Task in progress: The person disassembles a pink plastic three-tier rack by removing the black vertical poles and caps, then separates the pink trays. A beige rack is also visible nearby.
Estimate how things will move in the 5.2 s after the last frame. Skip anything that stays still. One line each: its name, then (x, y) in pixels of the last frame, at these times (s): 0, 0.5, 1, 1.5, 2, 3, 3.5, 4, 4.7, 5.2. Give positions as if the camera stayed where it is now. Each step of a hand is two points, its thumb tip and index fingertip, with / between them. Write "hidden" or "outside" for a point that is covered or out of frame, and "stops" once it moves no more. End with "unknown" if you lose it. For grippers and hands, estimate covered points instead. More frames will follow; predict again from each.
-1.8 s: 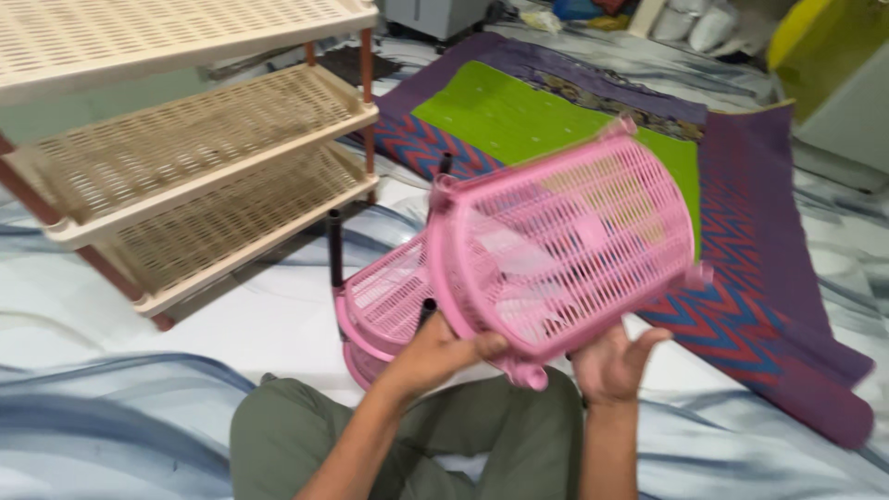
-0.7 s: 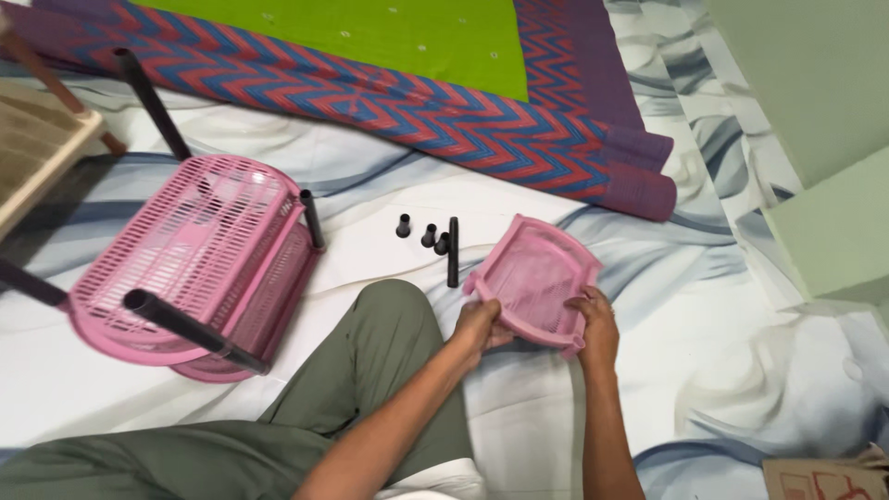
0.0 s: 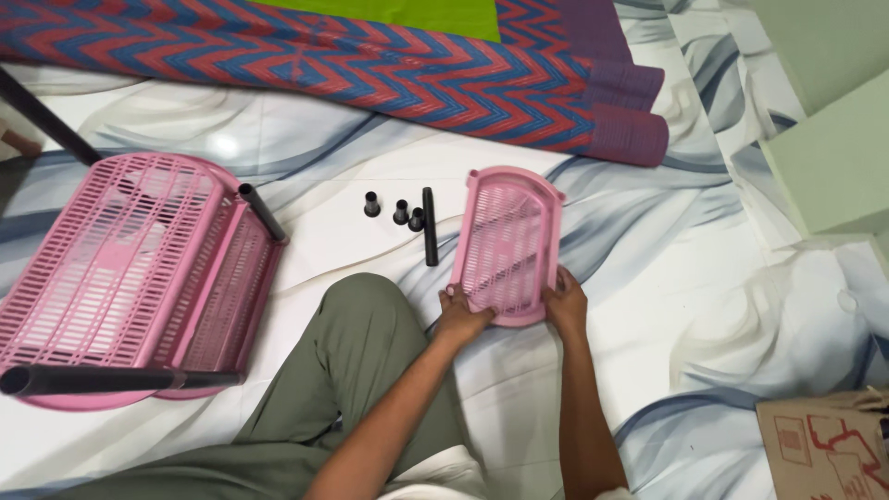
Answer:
pink plastic tray: (507, 244) (410, 295) stops
pink plastic tray: (118, 275) (118, 275) (118, 275) (118, 275) (148, 293) (101, 286) (64, 309) (72, 318) (40, 339) (43, 333)
pink plastic tray: (219, 312) (219, 312) (219, 312) (219, 312) (95, 472) (72, 466) outside outside outside outside
black plastic pole: (83, 379) (83, 379) (83, 379) (83, 379) (118, 389) (71, 392) (65, 395) (83, 397) (72, 406) (71, 393)
black plastic pole: (44, 118) (44, 118) (44, 118) (44, 118) (33, 140) outside outside outside outside outside
black plastic pole: (263, 212) (263, 212) (263, 212) (263, 212) (270, 213) (210, 194) (183, 206) (187, 215) (130, 221) (137, 225)
black plastic pole: (208, 378) (208, 378) (208, 378) (208, 378) (230, 390) (205, 381) hidden hidden hidden hidden
left hand: (496, 310)/(452, 281) (459, 296)/(444, 258) (326, 388)/(274, 340) outside outside outside/(10, 416) (87, 463)/outside (86, 468)/(45, 454) (106, 464)/(58, 456) (99, 461)/(12, 431)
right hand: (545, 287)/(555, 267) (585, 254)/(504, 211) (427, 281)/(269, 239) (219, 416)/(218, 330) outside outside outside/(21, 387) outside/(22, 427) outside/(34, 420) outside/(43, 414)

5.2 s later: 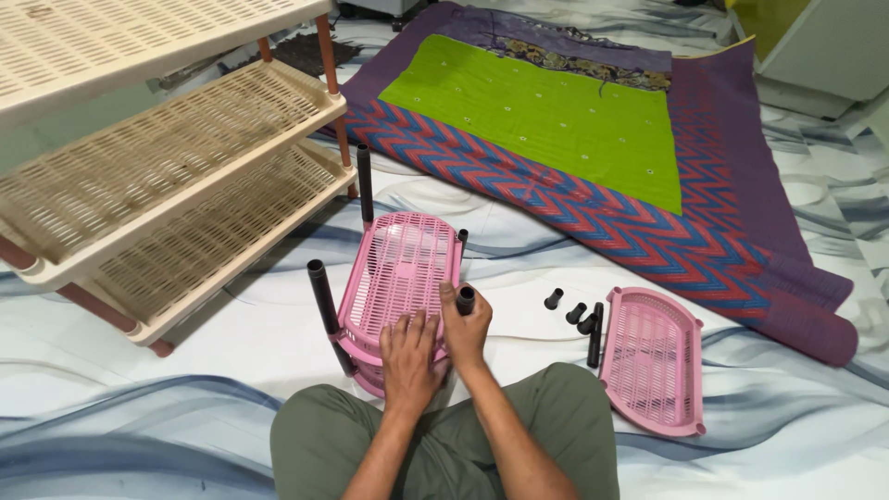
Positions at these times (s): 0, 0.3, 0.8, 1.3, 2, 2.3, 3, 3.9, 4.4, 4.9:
pink plastic tray: (403, 283) (412, 281) (417, 289) (423, 286) (418, 292) (426, 297) (433, 285) (438, 276) (432, 282) (314, 282)
pink plastic tray: (375, 375) (376, 366) (381, 378) (381, 370) (381, 379) (384, 381) (438, 378) (427, 362) (421, 373) (317, 347)
black plastic pole: (463, 308) (460, 314) (465, 321) (465, 330) (469, 333) (512, 278) (606, 308) (589, 342) stops
black plastic pole: (324, 296) (331, 278) (339, 285) (340, 280) (340, 291) (349, 291) (344, 283) (345, 275) (352, 283) (391, 283)
black plastic pole: (365, 183) (394, 179) (405, 188) (414, 184) (402, 190) (413, 194) (418, 179) (424, 170) (406, 176) (196, 319)
black plastic pole: (461, 243) (483, 250) (490, 271) (498, 258) (488, 268) (495, 263) (505, 257) (510, 252) (495, 242) (241, 250)
black plastic pole: (343, 357) (346, 343) (354, 350) (353, 345) (349, 353) (357, 354) hidden hidden (369, 345) (395, 336)
left hand: (448, 360)/(435, 314) (448, 366)/(435, 322) (458, 376)/(440, 330) (455, 374)/(444, 328) (460, 377)/(447, 331) (465, 378)/(450, 329) (438, 349)/(415, 323) (339, 307)/(311, 301) (353, 317)/(367, 304) (376, 327)/(375, 303)
right hand: (446, 285)/(454, 311) (440, 297)/(452, 317) (442, 302)/(443, 320) (451, 304)/(453, 308) (455, 305)/(454, 307) (531, 242)/(517, 239) (602, 310)/(616, 291) (553, 285)/(564, 272) (455, 363)/(471, 313) (398, 337)/(414, 286)

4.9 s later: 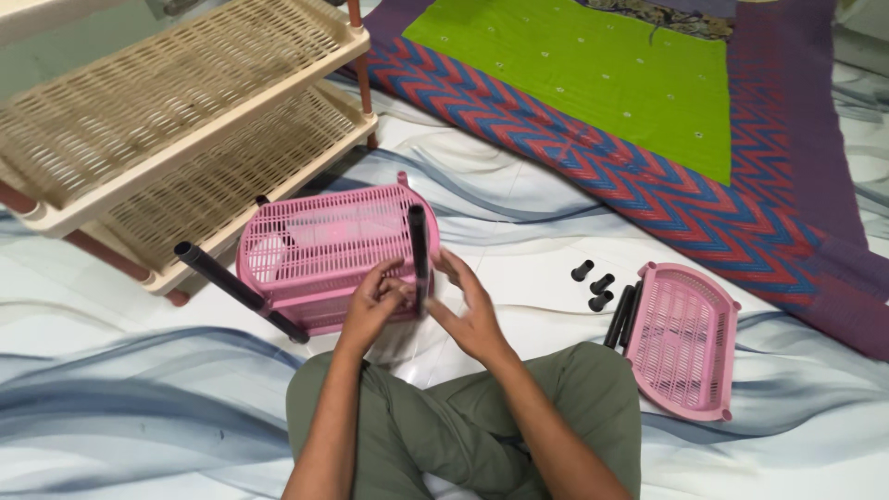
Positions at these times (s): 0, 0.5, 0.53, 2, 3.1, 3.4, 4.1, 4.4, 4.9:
pink plastic tray: (338, 242) (337, 236) (346, 236) (414, 259) (429, 256) (426, 251) (424, 261) (430, 251) (430, 250)
pink plastic tray: (340, 308) (352, 304) (354, 303) (391, 316) (396, 316) (392, 309) (388, 322) (396, 305) (466, 322)
black plastic pole: (418, 247) (427, 221) (437, 225) (477, 302) (479, 305) (474, 297) (470, 312) (531, 267) (689, 350)
black plastic pole: (219, 275) (241, 277) (247, 267) (298, 244) (319, 233) (315, 226) (312, 240) (327, 213) (318, 212)
black plastic pole: (285, 325) (297, 326) (301, 320) (333, 308) (349, 303) (346, 295) (342, 307) (353, 282) (365, 273)
black plastic pole: (264, 206) hidden hidden (376, 209) (398, 210) (395, 204) (390, 211) (413, 200) (418, 181)
black plastic pole: (421, 301) (425, 286) (431, 291) hidden hidden hidden hidden hidden (464, 345)
left hand: (402, 292)/(401, 267) (398, 289)/(367, 250) (404, 291)/(376, 251) (475, 341)/(470, 304) (479, 348)/(473, 311) (475, 343)/(467, 296) (475, 341)/(468, 297) (475, 337)/(475, 291) (441, 296)/(412, 254)
right hand: (427, 305)/(445, 252) (418, 244)/(418, 223) (426, 248)/(427, 227) (457, 292)/(460, 305) (468, 290)/(460, 301) (456, 289)/(471, 283) (444, 308)/(439, 304) (566, 241)/(542, 225) (686, 329)/(687, 317)

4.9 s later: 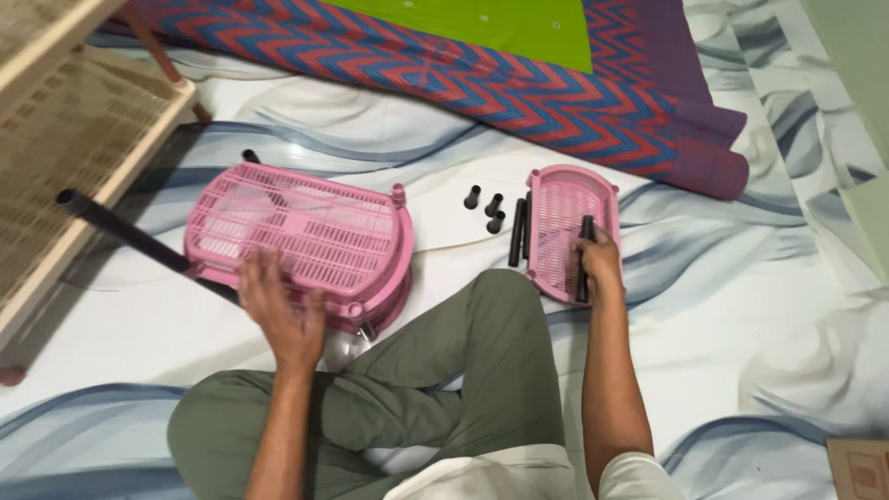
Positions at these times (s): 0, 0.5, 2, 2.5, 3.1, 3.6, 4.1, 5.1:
pink plastic tray: (299, 236) (301, 231) (332, 196) (343, 209) (360, 216) (358, 222) (349, 214) (296, 193)
pink plastic tray: (364, 303) (369, 304) (323, 296) (350, 313) (382, 294) (387, 276) (380, 269) (381, 258)
black plastic pole: (585, 258) (550, 248) stops
black plastic pole: (125, 232) (122, 222) (348, 248) (364, 249) (361, 271) (564, 232) (612, 278) (612, 278)
black plastic pole: (218, 290) hidden hidden (360, 338) hidden hidden (357, 315) (332, 285)
black plastic pole: (253, 160) (264, 154) (227, 247) (256, 275) (253, 238) (252, 234) (252, 231) (283, 302)
black plastic pole: (365, 331) (369, 330) (411, 206) (419, 205) (447, 227) (446, 228) (447, 221) (398, 152)
black plastic pole: hidden hidden hidden hidden hidden hidden (377, 167) (346, 203)
left hand: (323, 287)/(274, 249) (276, 274)/(229, 258) (356, 296)/(260, 256) (353, 296)/(304, 265) (374, 314)/(354, 269) (338, 295)/(276, 264) (254, 283)/(276, 274) (258, 286)/(293, 301)
right hand: (579, 238)/(579, 226) (577, 198)/(588, 186) (332, 231)/(335, 238) (339, 233)/(350, 241) (396, 225)/(362, 257) (586, 208)/(573, 200) (644, 208)/(634, 206) (351, 296)/(347, 274)

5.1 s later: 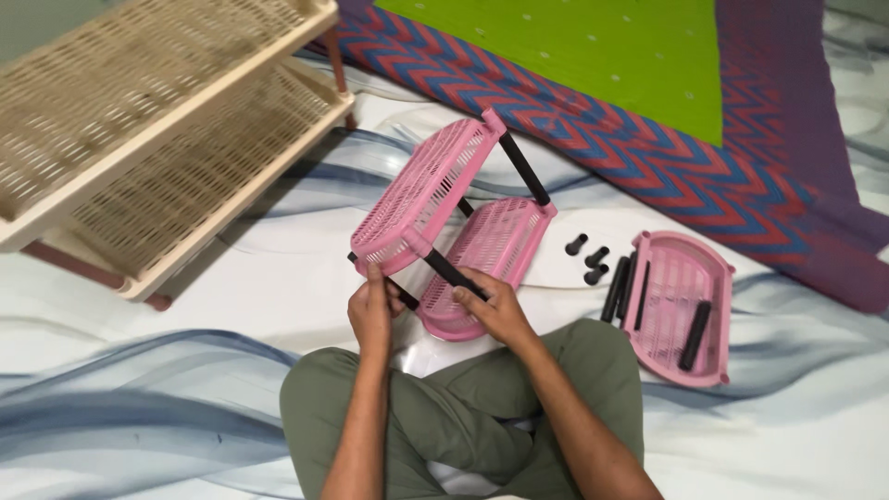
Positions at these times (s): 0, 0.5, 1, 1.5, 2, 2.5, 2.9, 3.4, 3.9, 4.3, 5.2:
pink plastic tray: (424, 190) (391, 204) (392, 202) (373, 214) (383, 220) (393, 221) (393, 231) (422, 264) (458, 287) (426, 277) (450, 247)
pink plastic tray: (486, 264) (476, 264) (478, 255) (480, 241) (489, 238) (496, 229) (492, 208) (474, 204) (453, 220) (428, 223) (363, 207)
black plastic pole: (456, 276) (429, 292) (427, 282) (434, 266) (617, 246) (690, 338) stops
black plastic pole: (392, 286) (351, 326) (363, 317) (385, 338) (438, 322) (484, 308) (490, 312) (530, 334) (562, 297) (517, 329) (430, 288)
black plastic pole: (524, 168) (476, 156) (470, 151) (442, 147) (447, 146) (447, 139) (424, 132) (398, 157) (400, 177) (402, 192) (411, 206)
black plastic pole: (465, 207) (432, 209) (431, 207) (430, 218) (441, 206) (450, 199) (445, 196) (461, 194) (479, 193) (469, 177) (445, 136)
left hand: (373, 267)/(396, 287) (378, 267)/(352, 236) (371, 276)/(354, 241) (370, 276)/(341, 244) (390, 267)/(358, 254) (404, 269)/(367, 255) (401, 273)/(384, 267) (401, 287)/(340, 283) (435, 309)/(416, 272) (459, 316)/(457, 292) (381, 272)/(366, 264)
right hand: (455, 292)/(452, 272) (438, 300)/(428, 300) (432, 296)/(437, 282) (446, 280)/(457, 258) (620, 255)/(617, 246) (631, 266)/(662, 253) (499, 304)/(513, 273) (520, 294)/(522, 275) (512, 292)/(519, 262) (477, 313)/(479, 294) (433, 281)/(434, 266)

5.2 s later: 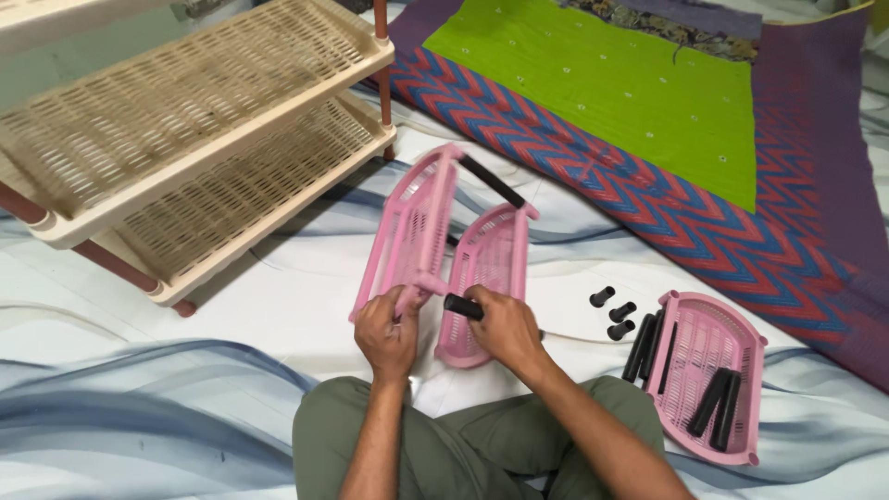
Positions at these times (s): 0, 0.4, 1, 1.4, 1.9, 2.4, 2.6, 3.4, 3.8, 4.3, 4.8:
pink plastic tray: (485, 282) (487, 277) (506, 242) (509, 241) (512, 250) (520, 287) (517, 296) (506, 268) (501, 280) (529, 276) (519, 285)
pink plastic tray: (410, 236) (413, 231) (407, 242) (414, 261) (412, 250) (410, 296) (410, 301) (394, 264) (392, 275) (391, 294) (394, 286)
black plastic pole: (475, 311) (514, 306) (713, 349) (669, 387) stops
black plastic pole: (453, 240) (452, 233) (451, 225) (452, 229) (455, 192) (455, 196) (456, 206) (444, 195) (447, 204) (445, 209) (443, 200)
black plastic pole: (492, 181) (486, 177) (450, 165) (443, 173) (460, 165) (481, 272) (482, 283) (471, 300) (461, 314) (480, 302) (483, 293)
left hand: (419, 298)/(406, 289) (404, 288)/(400, 275) (400, 301)/(406, 286) (409, 292)/(406, 280) (413, 313)/(413, 274) (425, 322)/(398, 274) (420, 322)/(399, 286) (406, 308)/(403, 303) (403, 319)/(399, 312) (396, 310)/(397, 308) (398, 308)/(392, 300)
right hand: (465, 313)/(467, 299) (514, 294)/(508, 275) (687, 341)/(727, 331) (540, 280)/(542, 270) (514, 320)/(532, 291) (569, 301)/(588, 286) (545, 321)/(563, 306) (448, 299)/(437, 278) (443, 344)/(453, 336) (474, 294)/(470, 285) (499, 315)/(560, 278)

